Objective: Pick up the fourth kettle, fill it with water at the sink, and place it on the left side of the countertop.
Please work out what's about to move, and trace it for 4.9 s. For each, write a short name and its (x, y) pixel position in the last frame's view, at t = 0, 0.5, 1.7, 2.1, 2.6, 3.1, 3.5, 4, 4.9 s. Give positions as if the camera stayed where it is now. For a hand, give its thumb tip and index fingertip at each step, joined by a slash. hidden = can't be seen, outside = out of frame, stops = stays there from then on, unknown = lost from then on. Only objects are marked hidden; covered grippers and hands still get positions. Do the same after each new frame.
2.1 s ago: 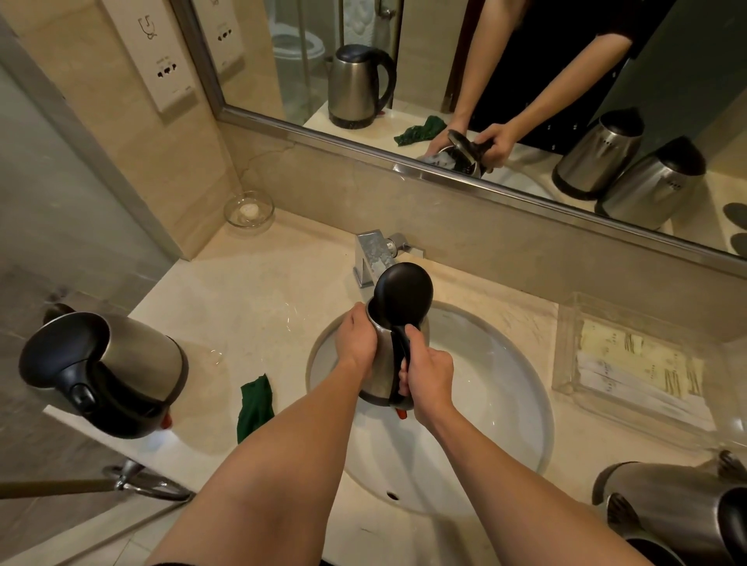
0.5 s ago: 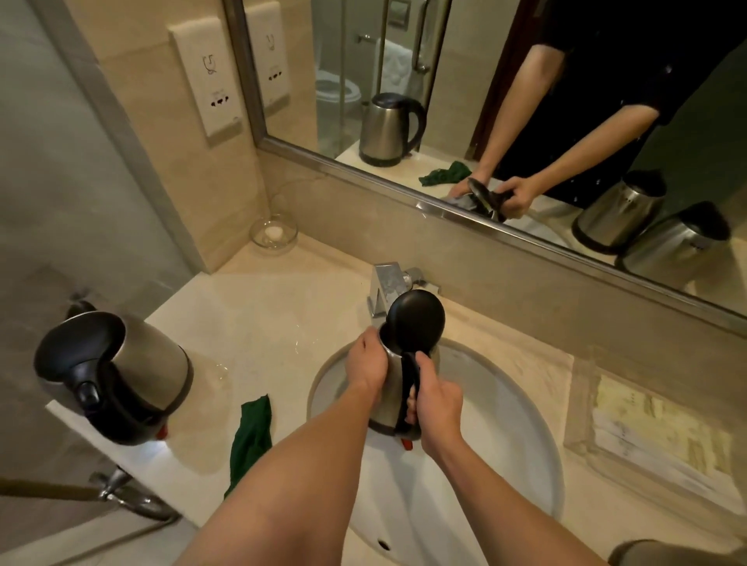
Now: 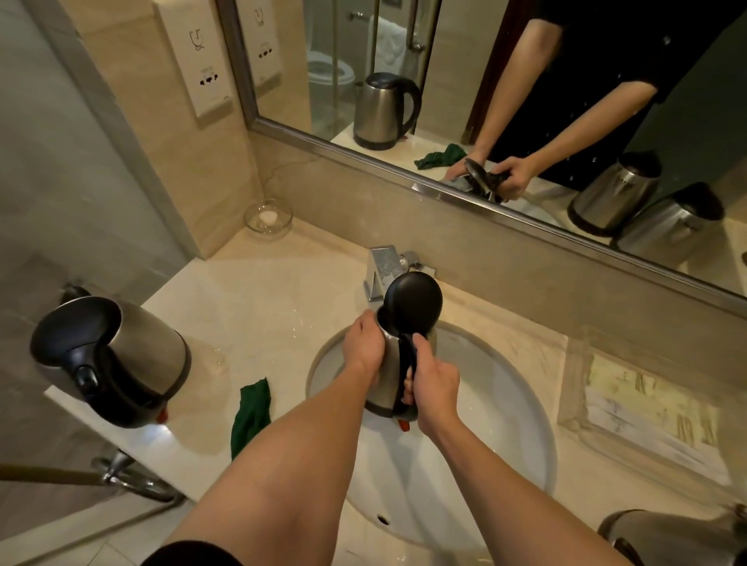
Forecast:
steel electric kettle with black lid: (402, 352) (398, 352) (401, 357) (400, 357) (387, 370) (355, 383) (285, 341) (235, 297) (236, 284)
chrome faucet handle: (414, 263) (414, 263) (429, 271) (425, 270) (413, 265) stops
left hand: (370, 314)/(385, 327) (369, 315)/(384, 330) (439, 278)/(433, 276) (433, 267)/(421, 277) (392, 293)/(381, 283) (347, 306)/(338, 330) (261, 268)/(278, 291) (217, 241)/(228, 261) (215, 236)/(223, 261)
right hand: (416, 338)/(405, 371) (414, 338)/(402, 372) (421, 345)/(422, 379) (419, 345)/(420, 377) (407, 357)/(409, 394) (378, 364)/(380, 407) (299, 318)/(304, 362) (242, 279)/(242, 315) (236, 272)/(256, 308)

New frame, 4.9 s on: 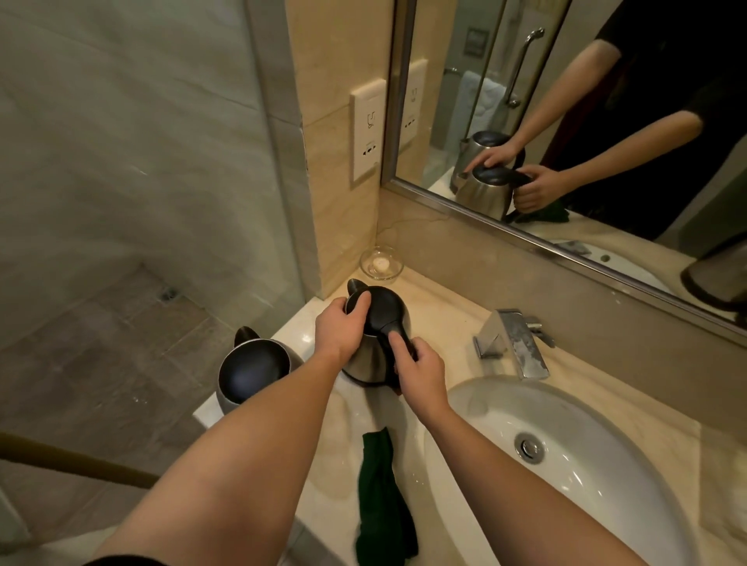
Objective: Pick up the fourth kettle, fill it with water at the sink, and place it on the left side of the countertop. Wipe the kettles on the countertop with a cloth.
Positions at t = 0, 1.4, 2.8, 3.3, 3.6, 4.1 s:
green cloth: (383, 502) (373, 482) (290, 388) (286, 379) (299, 405) (287, 358)
left hand: (364, 291)/(363, 312) (302, 434)/(275, 445) (242, 408)/(272, 436) (239, 403)/(267, 437) (236, 404)/(261, 441) (235, 404)/(261, 440)
right hand: (392, 330)/(398, 363) (351, 498)/(371, 449) (293, 381)/(296, 371) (298, 375)/(294, 361) (311, 391)/(308, 379) (291, 374)/(283, 358)

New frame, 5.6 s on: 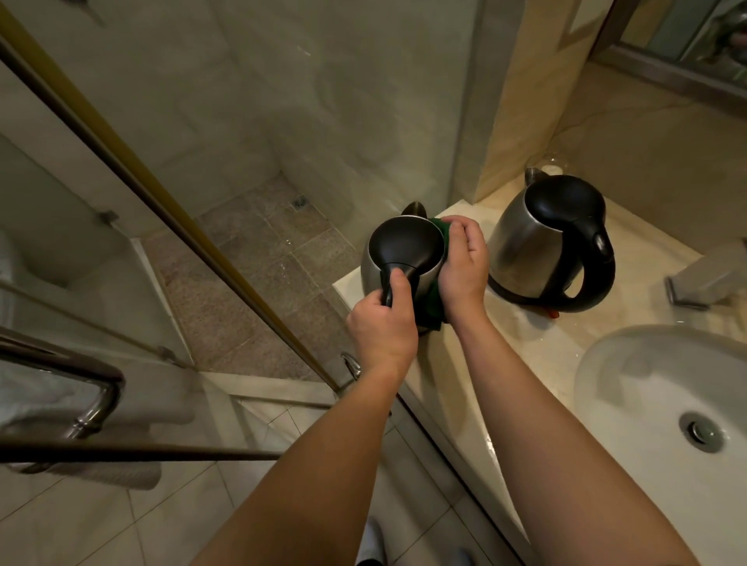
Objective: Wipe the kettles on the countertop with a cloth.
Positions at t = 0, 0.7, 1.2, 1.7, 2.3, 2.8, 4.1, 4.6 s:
green cloth: (435, 274) (447, 268) (440, 245) (442, 289) (449, 271) (452, 304) (495, 389) (456, 394)
left hand: (396, 267)/(410, 311) (391, 268)/(408, 312) (395, 267)/(411, 306) (394, 263)/(409, 309) (396, 266)/(411, 304) (395, 270)/(413, 310) (522, 423)/(497, 342) (462, 410)/(454, 378)
right hand: (453, 225)/(437, 224) (454, 269)/(449, 263) (456, 233)/(442, 228) (458, 278)/(451, 270) (468, 259)/(455, 258) (499, 262)/(477, 266) (524, 368)/(525, 341) (489, 356)/(501, 321)

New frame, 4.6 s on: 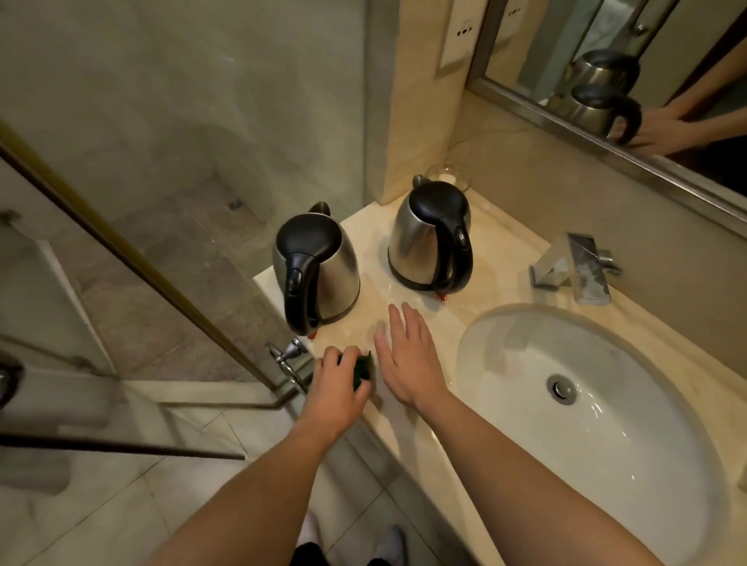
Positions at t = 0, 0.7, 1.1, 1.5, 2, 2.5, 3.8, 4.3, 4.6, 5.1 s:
green cloth: (361, 369) (264, 237) (281, 235) (280, 268) (272, 229) (279, 254) (283, 269) (276, 264) (274, 224) (278, 242)
left hand: (365, 381)/(359, 356) (270, 233)/(265, 226) (272, 224)/(290, 231) (276, 250)/(290, 257) (271, 225)/(284, 227) (274, 243)/(286, 249) (279, 250)/(292, 254) (271, 270)/(281, 274) (269, 228)/(279, 227) (273, 236)/(284, 242)
right hand: (382, 331)/(395, 303) (307, 231)/(336, 208) (296, 230)/(313, 209) (281, 232)/(312, 206) (281, 233)/(310, 208) (282, 232)/(311, 208) stops

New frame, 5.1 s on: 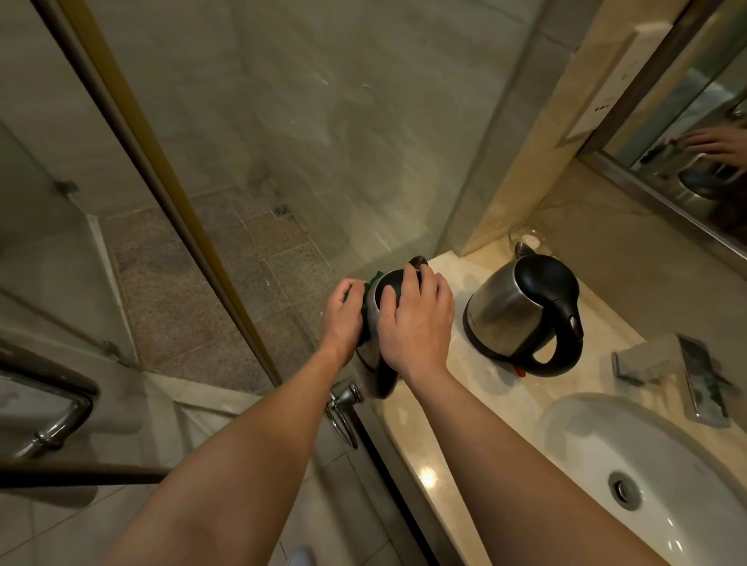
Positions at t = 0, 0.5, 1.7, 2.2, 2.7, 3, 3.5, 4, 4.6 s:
green cloth: (368, 289) (365, 285) (498, 276) (496, 275) (485, 302) (512, 261) (483, 294) (509, 264) (495, 282)
left hand: (363, 281)/(375, 291) (361, 282)/(370, 294) (486, 271)/(495, 272) (492, 258)/(507, 263) (472, 290)/(483, 290) (506, 261)/(518, 261) (473, 289)/(484, 288) (504, 269)/(510, 267) (493, 288)/(503, 286)
right hand: (392, 287)/(411, 266) (391, 288)/(411, 260) (528, 283)/(540, 256) (539, 280)/(541, 260) (539, 281)/(542, 261) (539, 280)/(542, 259) (538, 281)/(543, 258) (539, 277)/(555, 256) (542, 274)/(559, 255)

